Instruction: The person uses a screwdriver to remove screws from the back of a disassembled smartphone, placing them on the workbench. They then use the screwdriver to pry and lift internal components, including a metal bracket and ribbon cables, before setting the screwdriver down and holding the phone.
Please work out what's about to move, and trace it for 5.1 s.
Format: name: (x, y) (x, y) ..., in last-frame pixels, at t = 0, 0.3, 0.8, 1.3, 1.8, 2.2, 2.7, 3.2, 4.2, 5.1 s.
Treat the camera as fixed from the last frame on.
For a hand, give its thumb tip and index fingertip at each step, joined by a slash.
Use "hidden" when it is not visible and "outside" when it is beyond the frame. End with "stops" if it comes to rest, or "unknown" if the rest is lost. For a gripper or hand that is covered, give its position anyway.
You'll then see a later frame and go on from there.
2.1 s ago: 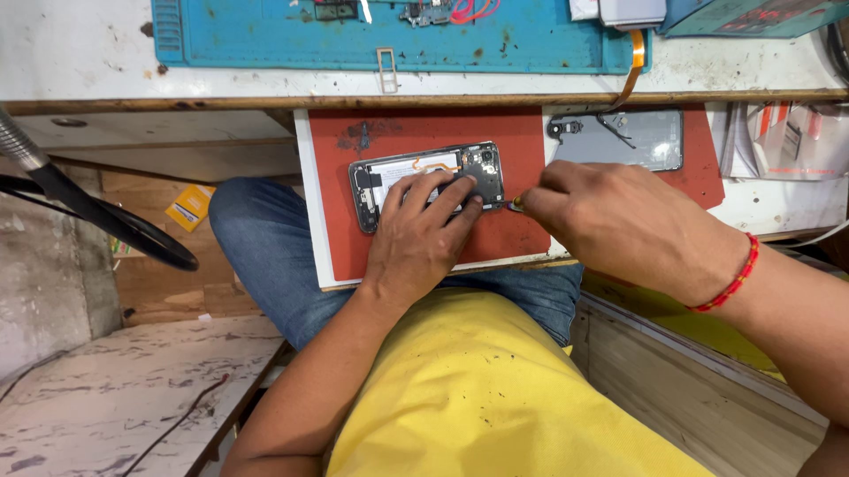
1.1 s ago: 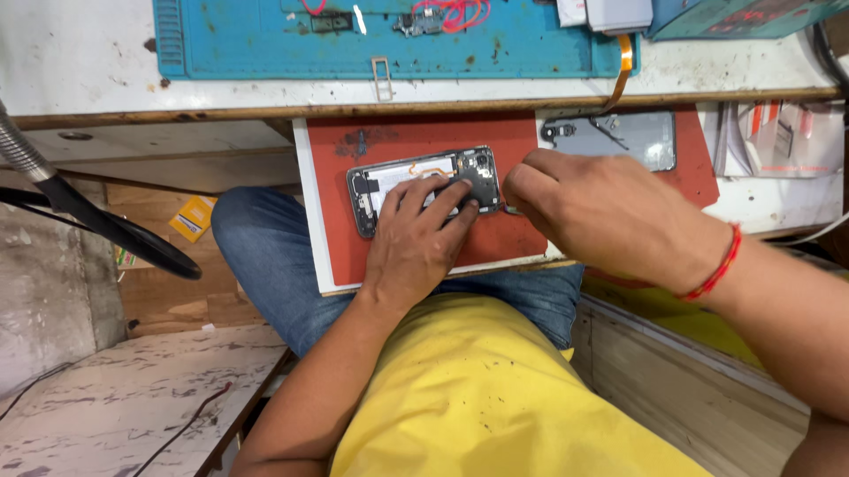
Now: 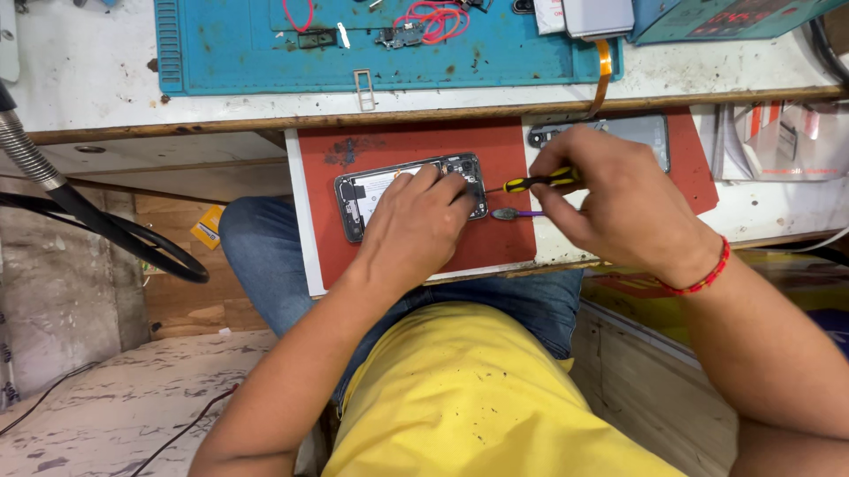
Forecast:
yellow and black screwdriver: (547, 180) (579, 193) (574, 205) (565, 212) (565, 213) (576, 198) (549, 202) (529, 220) (495, 245) (517, 202)
left hand: (456, 214)/(466, 204) (463, 213)/(467, 211) (485, 221)/(482, 214) (491, 217)/(481, 208) (464, 74)/(458, 67) (471, 212)/(465, 182) (459, 223)/(464, 207) (461, 224)/(465, 207) (458, 227)/(462, 206) (463, 224)/(455, 200)
right hand: (539, 188)/(547, 166) (571, 198)/(597, 181) (566, 209)/(595, 195) (559, 216)/(585, 206) (559, 218)/(586, 207) (577, 191)/(608, 168) (536, 203)/(590, 203) (507, 217)/(549, 226) (483, 248)/(503, 257) (517, 216)/(527, 198)

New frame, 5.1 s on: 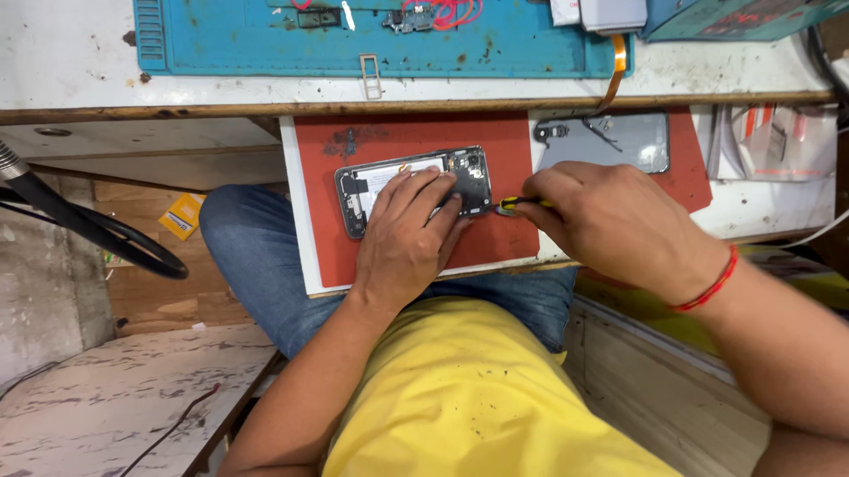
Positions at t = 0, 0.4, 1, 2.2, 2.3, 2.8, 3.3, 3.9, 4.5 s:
yellow and black screwdriver: (525, 201) (504, 206) (501, 205) (576, 185) (582, 191) (582, 203) (574, 203) stops
opened smartphone: (414, 192) (415, 192) (413, 189) (425, 194) (425, 193) (428, 189) (430, 186) (445, 186) (445, 186)
left hand: (465, 223)/(458, 198) (465, 221)/(453, 205) (463, 223)/(452, 215) (467, 214)/(474, 210) (468, 211)/(471, 210) (472, 213)/(472, 211) (485, 218)/(481, 208) (486, 175)/(481, 166) (477, 125)/(466, 117)
right hand: (525, 215)/(536, 197) (523, 225)/(516, 213) (544, 218)/(531, 205) (578, 196)/(592, 180) (582, 201)/(600, 188) (579, 209)/(603, 204) (573, 209)/(596, 207) (574, 207)/(596, 208) (575, 203)/(597, 204)

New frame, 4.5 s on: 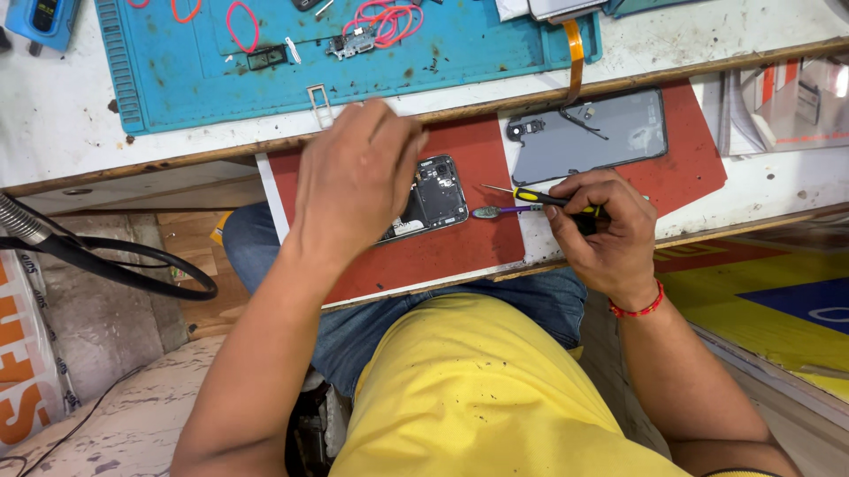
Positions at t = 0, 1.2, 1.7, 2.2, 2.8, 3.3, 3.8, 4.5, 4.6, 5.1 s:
yellow and black screwdriver: (550, 200) (512, 190) (507, 187) (502, 184) (503, 184) (501, 184) (498, 173) (495, 157) (494, 157) (479, 147)
opened smartphone: (394, 203) (370, 223) stops
left hand: (422, 140)/(410, 134) (429, 244)/(407, 175) stops
right hand: (551, 203)/(572, 204) (499, 198)/(505, 197) (485, 195)/(491, 196) (474, 194)/(475, 192) (474, 196)/(474, 194) (469, 197)/(469, 195) (457, 188)/(441, 177) (461, 166)/(467, 156) (460, 166)/(465, 156) (452, 161)/(468, 144)

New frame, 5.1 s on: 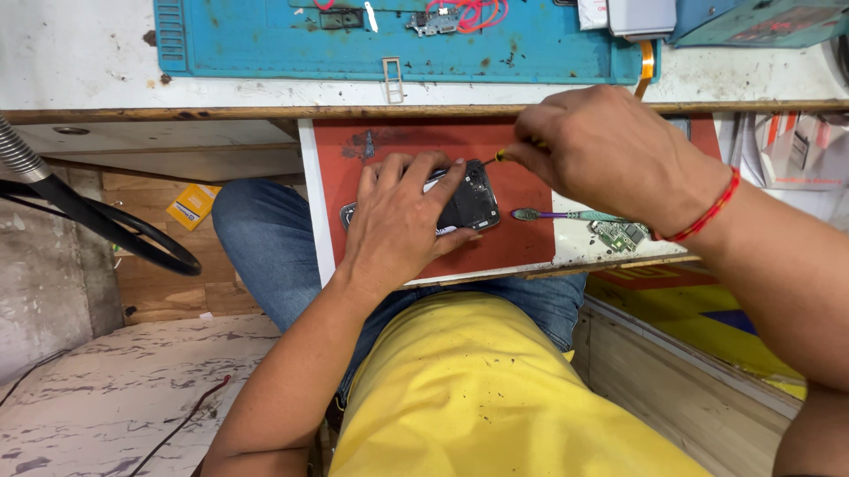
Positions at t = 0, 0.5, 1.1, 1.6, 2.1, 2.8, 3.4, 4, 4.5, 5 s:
yellow and black screwdriver: (517, 151) (520, 142) (497, 158) (567, 175) (558, 189) (558, 189) (558, 189) (558, 189) (565, 193) (586, 187)
opened smartphone: (421, 207) (416, 206) (419, 205) (423, 222) (482, 225) (417, 195) (433, 222) (430, 227) (440, 226) (419, 210)
left hand: (473, 239)/(462, 166) (469, 240)/(457, 165) (468, 236)/(462, 161) (418, 247)/(400, 204) (495, 266)/(510, 239) (403, 219)/(398, 191) (421, 234)/(418, 211) (439, 241)/(404, 182) (467, 225)/(430, 167) (397, 203)/(364, 174)
right hand: (519, 158)/(536, 145) (516, 157)/(524, 118) (528, 165)/(511, 153) (586, 182)/(586, 177) (559, 197)/(523, 179) (588, 125)/(539, 114) (502, 53)/outside (548, 182)/(548, 147) (569, 227)/(566, 205) (594, 195)/(602, 187)

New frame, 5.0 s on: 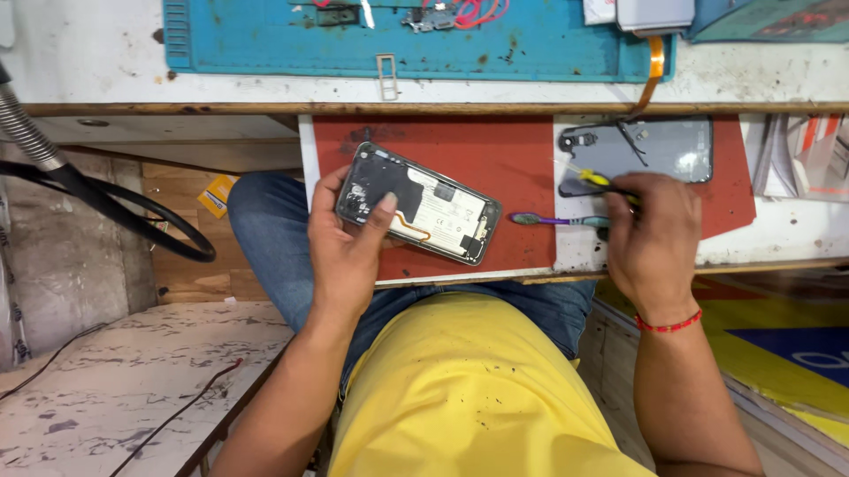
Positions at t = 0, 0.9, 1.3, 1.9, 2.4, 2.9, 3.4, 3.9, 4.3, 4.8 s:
yellow and black screwdriver: (605, 183) (558, 156) (551, 157) (544, 140) (509, 169) (501, 158) (493, 147) (483, 151) (483, 154) (555, 156)
opened smartphone: (418, 204) (419, 188) (417, 189) (415, 186) (411, 185) (408, 184) (408, 184) (408, 201) (416, 204) (419, 210)
left hand: (393, 197)/(364, 167) (473, 236)/(472, 202) (477, 236)/(474, 200) (472, 239)/(471, 201) (471, 232)/(468, 197) (468, 232)/(466, 197) (469, 236)/(462, 195) (485, 205)/(462, 164) (479, 189)/(465, 166) (460, 183)/(467, 178)
right hand: (608, 191)/(616, 183) (545, 157)/(604, 150) (531, 160)/(582, 150) (520, 144)/(542, 93) (512, 196)/(499, 187) (516, 162)/(486, 156) (495, 145)/(499, 126) (494, 146)/(500, 121) (488, 157)/(483, 139) (562, 165)/(573, 138)

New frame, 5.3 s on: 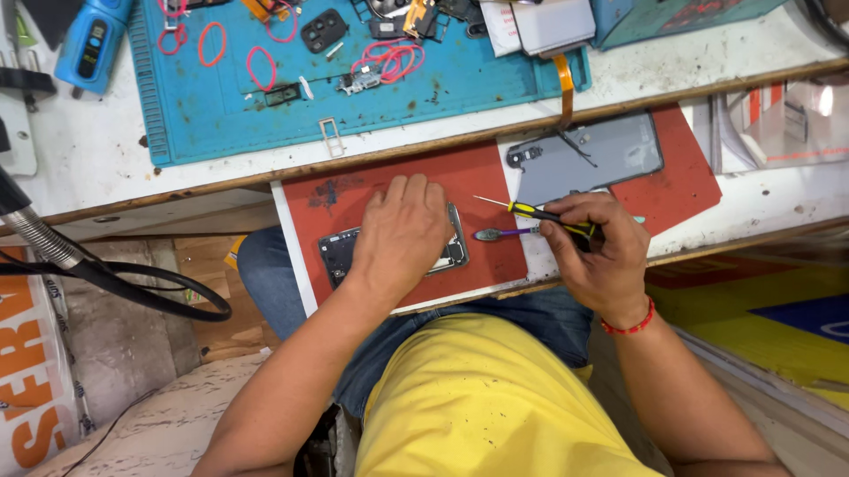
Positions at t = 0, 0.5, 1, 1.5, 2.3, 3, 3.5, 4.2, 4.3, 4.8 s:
yellow and black screwdriver: (541, 215) (538, 219) (539, 217) (536, 219) (503, 176) (492, 197) (486, 190) (463, 202) (466, 200) (467, 188)
opened smartphone: (393, 246) (397, 245) (396, 239) (399, 243) (393, 250) (395, 250) (393, 252) (379, 265) (379, 258) (379, 258)
left hand: (441, 219)/(431, 205) (437, 213)/(431, 202) (441, 200)/(431, 195) (421, 124)/(413, 121) (460, 258)/(441, 216) (462, 256)/(443, 218) (461, 257)/(443, 218) (451, 254)/(430, 206) (455, 240)/(442, 189) (470, 205)/(455, 176)
right hand: (546, 220)/(569, 211) (537, 224)/(556, 219) (538, 222)/(558, 218) (534, 224)/(554, 220) (494, 178)/(536, 152) (479, 199)/(517, 191) (475, 206)/(501, 187) (461, 219)/(479, 187) (461, 230)/(481, 196) (464, 232)/(478, 185)

